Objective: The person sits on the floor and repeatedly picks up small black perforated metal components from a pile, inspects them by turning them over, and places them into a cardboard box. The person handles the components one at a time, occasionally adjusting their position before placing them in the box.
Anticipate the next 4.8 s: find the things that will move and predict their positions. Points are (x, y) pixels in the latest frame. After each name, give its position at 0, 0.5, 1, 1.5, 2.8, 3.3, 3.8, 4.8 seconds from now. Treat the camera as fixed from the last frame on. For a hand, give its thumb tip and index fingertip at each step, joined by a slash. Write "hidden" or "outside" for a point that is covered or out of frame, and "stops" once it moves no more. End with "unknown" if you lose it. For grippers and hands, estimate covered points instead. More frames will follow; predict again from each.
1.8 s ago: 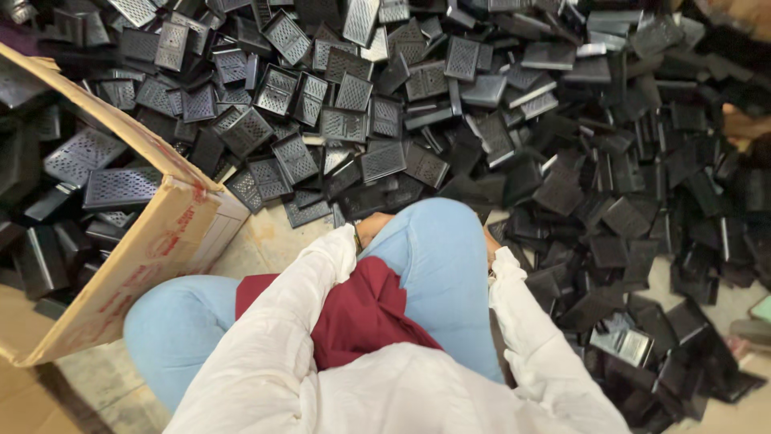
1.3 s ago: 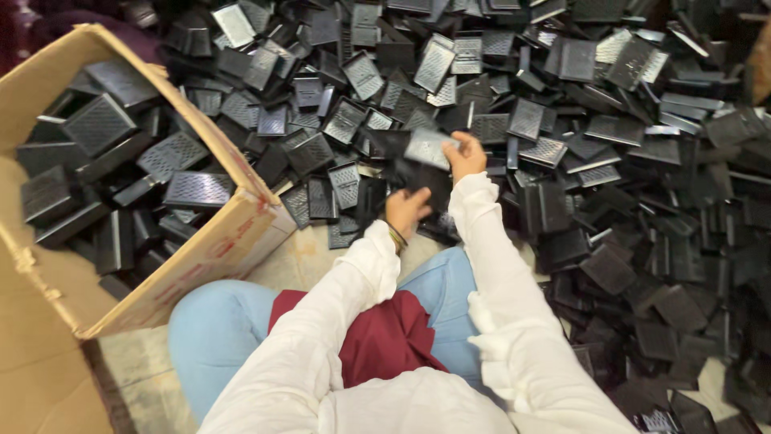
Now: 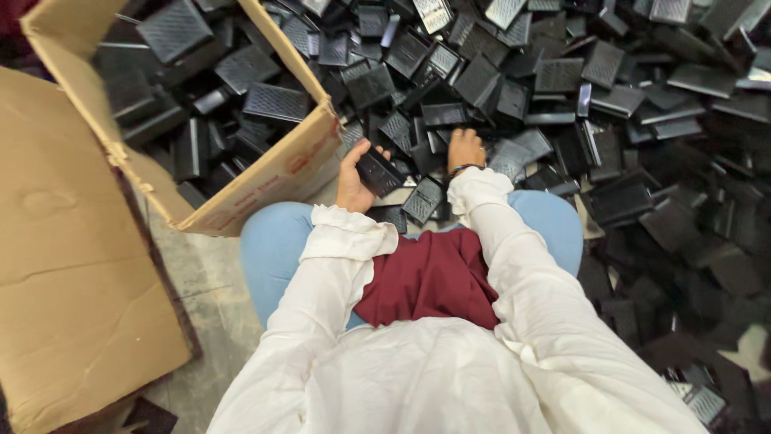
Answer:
black perforated case: (379, 172) (391, 189) (380, 164) (389, 165) (387, 139) hidden hidden hidden
black perforated case: hidden hidden hidden hidden hidden hidden (366, 160) (396, 155)
left hand: (367, 146)/(368, 144) (394, 150)/(398, 148) (333, 134)/(376, 125) (344, 137)/(384, 131) (380, 131)/(376, 127) (354, 132)/(362, 131) (382, 151)/(370, 133) (376, 142)/(388, 148)
right hand: (455, 140)/(456, 127) (400, 184)/(407, 169) (392, 180)/(400, 153) (387, 186)/(398, 160) (430, 151)/(429, 144) (410, 214)/(416, 200) (413, 165)/(415, 163) (390, 174)/(411, 144)

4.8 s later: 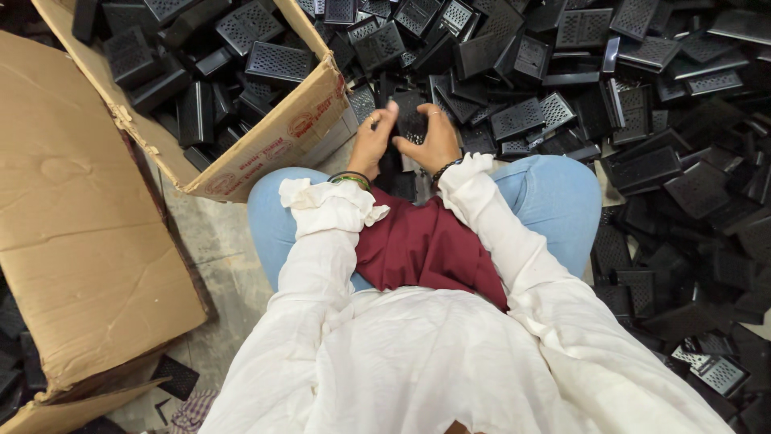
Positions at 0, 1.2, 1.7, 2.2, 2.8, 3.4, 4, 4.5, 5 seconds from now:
black perforated case: (406, 121) (394, 108) (157, 89) hidden hidden hidden hidden hidden hidden
black perforated case: hidden hidden hidden (375, 131) (410, 113) (391, 130) (387, 128) (348, 49) (210, 68)
left hand: (385, 106)/(398, 113) (388, 97)/(394, 97) (338, 92)/(355, 94) (375, 103)/(369, 92) (397, 108)/(399, 119) (340, 91)/(386, 90) (386, 105)/(385, 86) (346, 66)/(354, 67) (382, 117)/(388, 119)
right hand: (399, 140)/(422, 108) (424, 123)/(427, 110) (400, 116)/(404, 112) (405, 133)/(410, 129) (429, 116)/(433, 102) (392, 152)/(398, 124) (408, 137)/(405, 120) (456, 98)/(457, 90) (438, 105)/(446, 99)

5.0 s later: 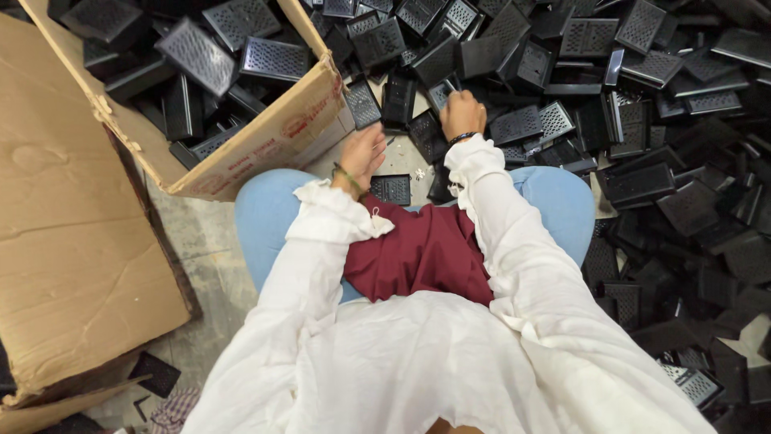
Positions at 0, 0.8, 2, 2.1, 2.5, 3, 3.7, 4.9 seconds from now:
black perforated case: hidden (384, 130) (402, 131) (401, 130) (388, 123) hidden hidden hidden
left hand: (379, 116)/(385, 118) (386, 117)/(385, 106) (371, 102)/(396, 93) (374, 105)/(394, 94) (386, 107)/(383, 82) unknown
right hand: (437, 106)/(445, 100) (452, 112)/(458, 84) (395, 147)/(406, 121) (393, 149)/(405, 123) (414, 134)/(411, 116) (421, 128)/(436, 112) (397, 137)/(396, 116) (392, 152)/(401, 128)

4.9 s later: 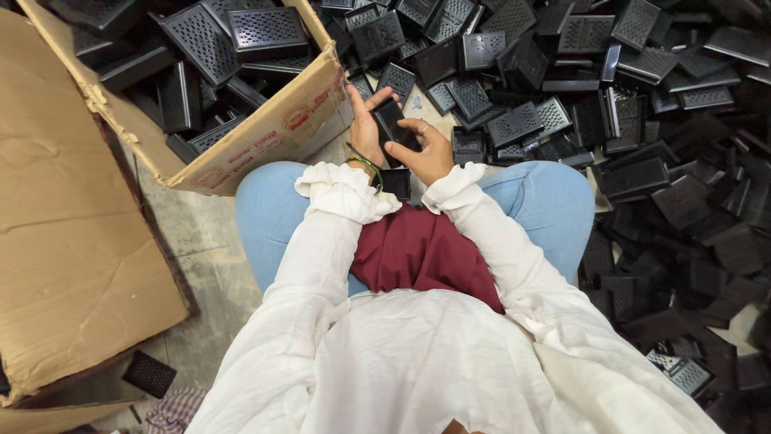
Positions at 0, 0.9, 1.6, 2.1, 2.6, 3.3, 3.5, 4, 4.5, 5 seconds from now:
black perforated case: (394, 129) (414, 87) (179, 111) stops
black perforated case: hidden hidden (390, 132) (383, 129) (386, 125) (384, 116) (387, 118) hidden hidden hidden
black perforated case: hidden hidden hidden hidden hidden hidden hidden hidden (394, 87) (378, 123)
left hand: (349, 89)/(391, 90) (416, 114)/(406, 104) (385, 103)/(362, 99) (347, 86)/(382, 90) (341, 88)/(378, 88) (379, 95)/(379, 75) (382, 93)/(390, 87) outside (371, 96)/(371, 92) (381, 94)/(376, 90)
right hand: (391, 146)/(400, 122) (439, 106)/(434, 97) (401, 138)/(401, 135) (447, 109)/(460, 85) (388, 148)/(392, 119) (412, 128)/(407, 116) (416, 127)/(409, 121) (461, 101)/(466, 93) (378, 110)/(385, 100) (424, 126)/(429, 111)

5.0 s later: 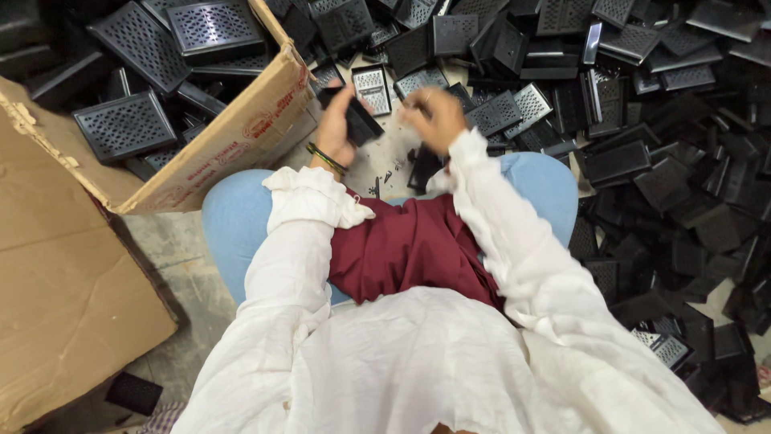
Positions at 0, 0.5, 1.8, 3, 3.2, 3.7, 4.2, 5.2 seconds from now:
black perforated case: (353, 116) (357, 139) (363, 106) (163, 25) stops
black perforated case: (372, 90) (372, 90) hidden (373, 91) (356, 109) (356, 138) (371, 141) (369, 115)
left hand: (353, 86)/(348, 80) (380, 98)/(382, 96) (357, 83)/(357, 58) (341, 88)/(350, 98) (348, 93)/(354, 111) (350, 102)/(346, 98) (370, 95)/(384, 106) (316, 82)/(362, 73)
right hand: (401, 118)/(406, 102) (421, 105)/(420, 92) (385, 123)/(385, 100) (374, 110)/(370, 110) (365, 134)/(361, 123) (410, 71)/(409, 41) (375, 139)/(383, 117) (365, 140)/(375, 111)

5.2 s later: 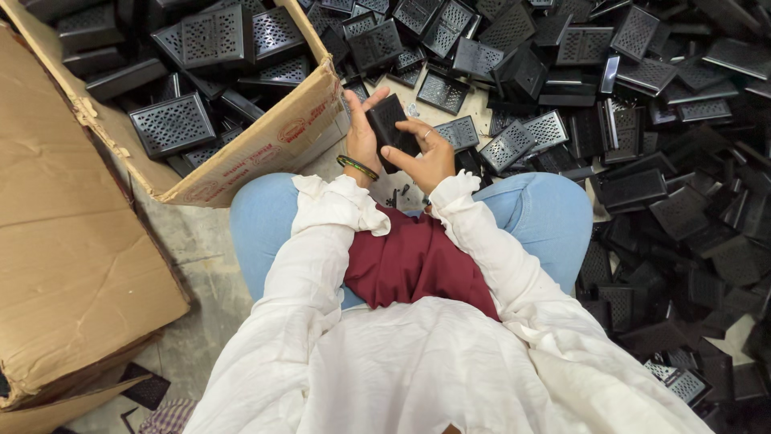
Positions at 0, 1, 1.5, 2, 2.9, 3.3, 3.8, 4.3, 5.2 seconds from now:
black perforated case: (392, 130) (388, 121) (400, 107) hidden hidden hidden hidden hidden hidden
black perforated case: (457, 135) (457, 135) (448, 135) (441, 135) (373, 118) (381, 133) (388, 149) (401, 170) (392, 136)
black perforated cover: hidden hidden hidden hidden (477, 60) (477, 60) (464, 69) (416, 110) (395, 123)
left hand: (344, 97)/(388, 91) (394, 107)/(384, 87) (399, 100)/(396, 90) unknown
right hand: (387, 153)/(397, 127) (388, 150)/(393, 125) (426, 125)/(423, 112) (426, 147)/(455, 103) (415, 115)/(410, 93) (485, 78)/(488, 69) (470, 104)/(491, 54) (435, 120)/(442, 107) (386, 150)/(396, 122)

